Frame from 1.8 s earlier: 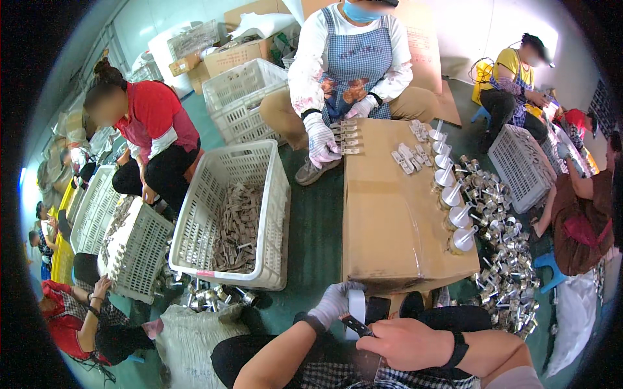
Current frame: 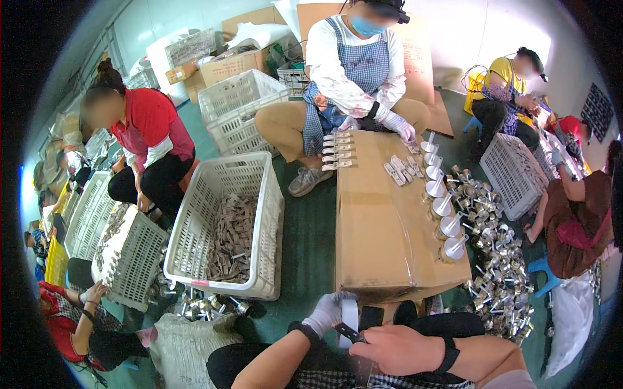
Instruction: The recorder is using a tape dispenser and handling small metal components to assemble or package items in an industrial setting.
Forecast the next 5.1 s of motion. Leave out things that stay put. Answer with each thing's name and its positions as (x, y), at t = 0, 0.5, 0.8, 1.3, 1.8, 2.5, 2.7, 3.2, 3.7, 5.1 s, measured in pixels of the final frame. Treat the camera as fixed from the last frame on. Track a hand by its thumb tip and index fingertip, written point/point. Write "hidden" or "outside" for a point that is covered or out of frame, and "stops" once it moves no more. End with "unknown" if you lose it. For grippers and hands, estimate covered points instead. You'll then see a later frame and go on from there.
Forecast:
white tape roll: (349, 319) (348, 319) (348, 320) (348, 320) (348, 321) (347, 321) (349, 321) (349, 321) (349, 321) (364, 308)
serrated metal tape cutter: (351, 335) (352, 334) (351, 335) (352, 335) (352, 334) (351, 334) (352, 334) (352, 334) (353, 334) (404, 307)
left hand: (346, 299)/(355, 299) (348, 300)/(354, 299) (349, 302)/(357, 301) (346, 299)/(355, 299) (347, 298)/(355, 300) (351, 302)/(354, 299) (347, 301)/(355, 302) (347, 300)/(355, 299) (350, 305)/(357, 303) (368, 298)/(374, 287)
right hand: (373, 358)/(365, 354) (373, 359)/(366, 355) (373, 359)/(366, 355) (373, 360)/(363, 355) (373, 359)/(366, 354) (373, 359)/(365, 354) (373, 359)/(365, 354) (374, 358)/(366, 353) (375, 359)/(366, 354) (392, 321)/(400, 292)

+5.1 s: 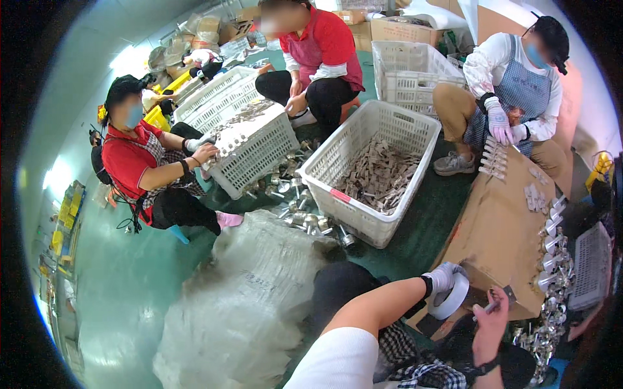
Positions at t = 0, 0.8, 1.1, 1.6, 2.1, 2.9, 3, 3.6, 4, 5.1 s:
white tape roll: (449, 296) (446, 296) (435, 295) (436, 296) (433, 294) (434, 295) (435, 294) (436, 296) (435, 295) (430, 296)
serrated metal tape cutter: (493, 305) (461, 311) (451, 309) (449, 311) (446, 311) (448, 317) (449, 316) (437, 329) (543, 325) (513, 334)
left hand: (458, 288)/(467, 282) (449, 287)/(460, 281) (444, 287)/(451, 283) (448, 279)/(453, 281) (442, 281)/(449, 281) (441, 293)/(449, 286) (445, 285)/(451, 281) (450, 273)/(453, 278) (449, 280)/(452, 282) (441, 275)/(446, 278)
right hand: (478, 312)/(497, 291) (437, 320)/(455, 310) (438, 323)/(446, 308) (435, 325)/(442, 308) (434, 326)/(439, 307) (433, 327)/(441, 313) (429, 324)/(442, 313) (425, 337)/(432, 327) (538, 327)/(539, 323) (501, 337)/(507, 333)

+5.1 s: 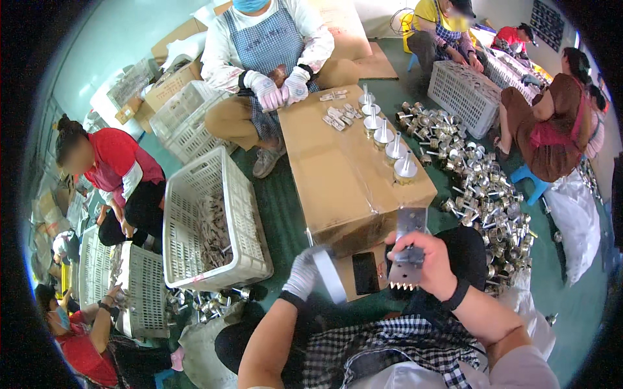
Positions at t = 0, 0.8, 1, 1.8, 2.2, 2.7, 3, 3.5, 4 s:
serrated metal tape cutter: (409, 248) (398, 244) (398, 246) (395, 252) (394, 252) (390, 256) (390, 253) (341, 257) (351, 275)
right hand: (400, 260)/(399, 254) (389, 262)/(388, 249) (391, 264)/(388, 252) (391, 267)/(387, 255) (394, 267)/(387, 256) (393, 270)/(383, 260) (394, 268)/(382, 256) (333, 283)/(339, 252) (333, 301)/(348, 280)

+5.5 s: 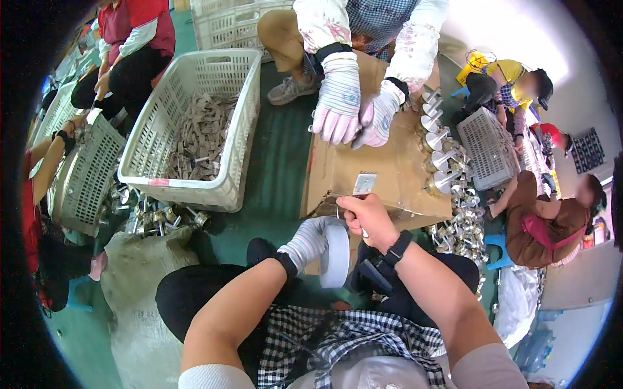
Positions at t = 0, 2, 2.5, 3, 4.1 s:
white tape roll: (334, 256) (349, 116) (316, 118) (328, 123) (335, 129)
left hand: (333, 243)/(343, 229) (340, 77)/(357, 80) (308, 85)/(320, 88) (323, 91)/(335, 92) (331, 98)/(344, 97)
right hand: (343, 204)/(350, 212) (353, 290)/(352, 285) (334, 290)/(335, 288) (343, 286)/(342, 281) (347, 285)/(348, 280)

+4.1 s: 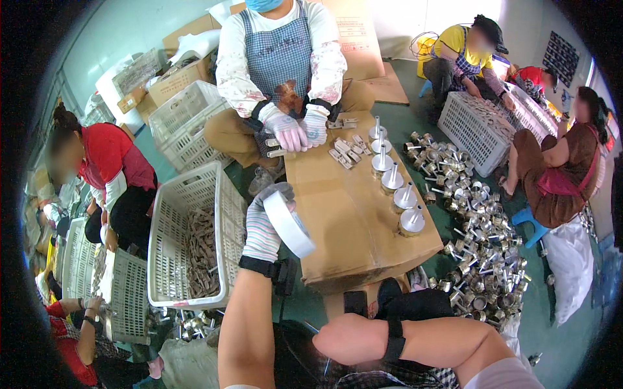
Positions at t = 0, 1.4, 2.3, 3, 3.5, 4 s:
white tape roll: (288, 223) (316, 212) (307, 209) (305, 238) (321, 306) (325, 306)
serrated metal tape cutter: hidden hidden (331, 218) (335, 251) (344, 325) (348, 319)
left hand: (273, 197)/(283, 191) (306, 191)/(308, 181) (297, 189)/(308, 184) (301, 209)/(314, 208) (315, 274)/(326, 278) (319, 281)/(326, 275)
right hand: (340, 354)/(340, 349) (351, 341)/(345, 337) (310, 251)/(326, 221) (309, 285)/(331, 254) (320, 347)/(338, 329) (326, 342)/(346, 327)

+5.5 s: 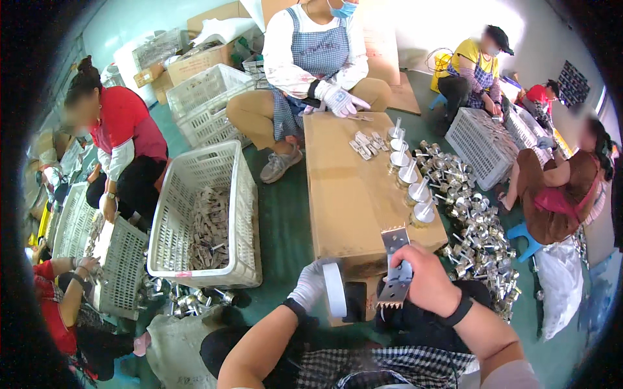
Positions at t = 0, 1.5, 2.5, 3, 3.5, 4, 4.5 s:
white tape roll: (335, 289) (334, 291) (361, 295) (367, 292) (388, 295) (385, 296) (367, 294)
handful of flat metal pieces: hidden hidden hidden hidden hidden (243, 254) (213, 265)
left hand: (328, 265)/(332, 261) (337, 274)/(335, 262) (361, 270)/(371, 271) (368, 270)/(378, 267) (382, 274)/(394, 265) (380, 274)/(389, 264) (368, 277)/(378, 267)
right hand: (401, 282)/(398, 269) (376, 338)/(378, 331) (265, 222)/(263, 215) (204, 186)/(204, 174) (262, 278)/(251, 256) (250, 271)/(240, 260) (232, 268)/(231, 264)

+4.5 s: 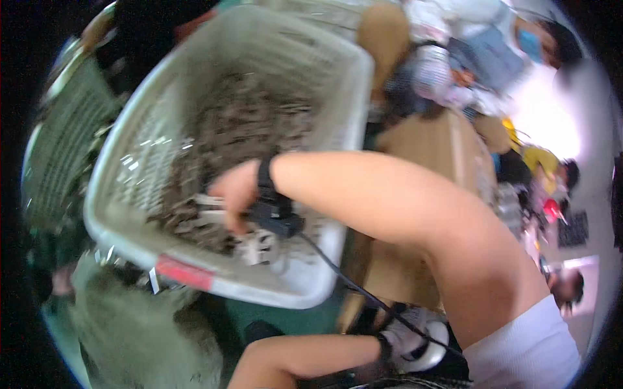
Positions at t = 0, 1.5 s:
handful of flat metal pieces: (212, 207) (194, 216)
right hand: (249, 232)/(239, 216) (238, 251)/(197, 236)

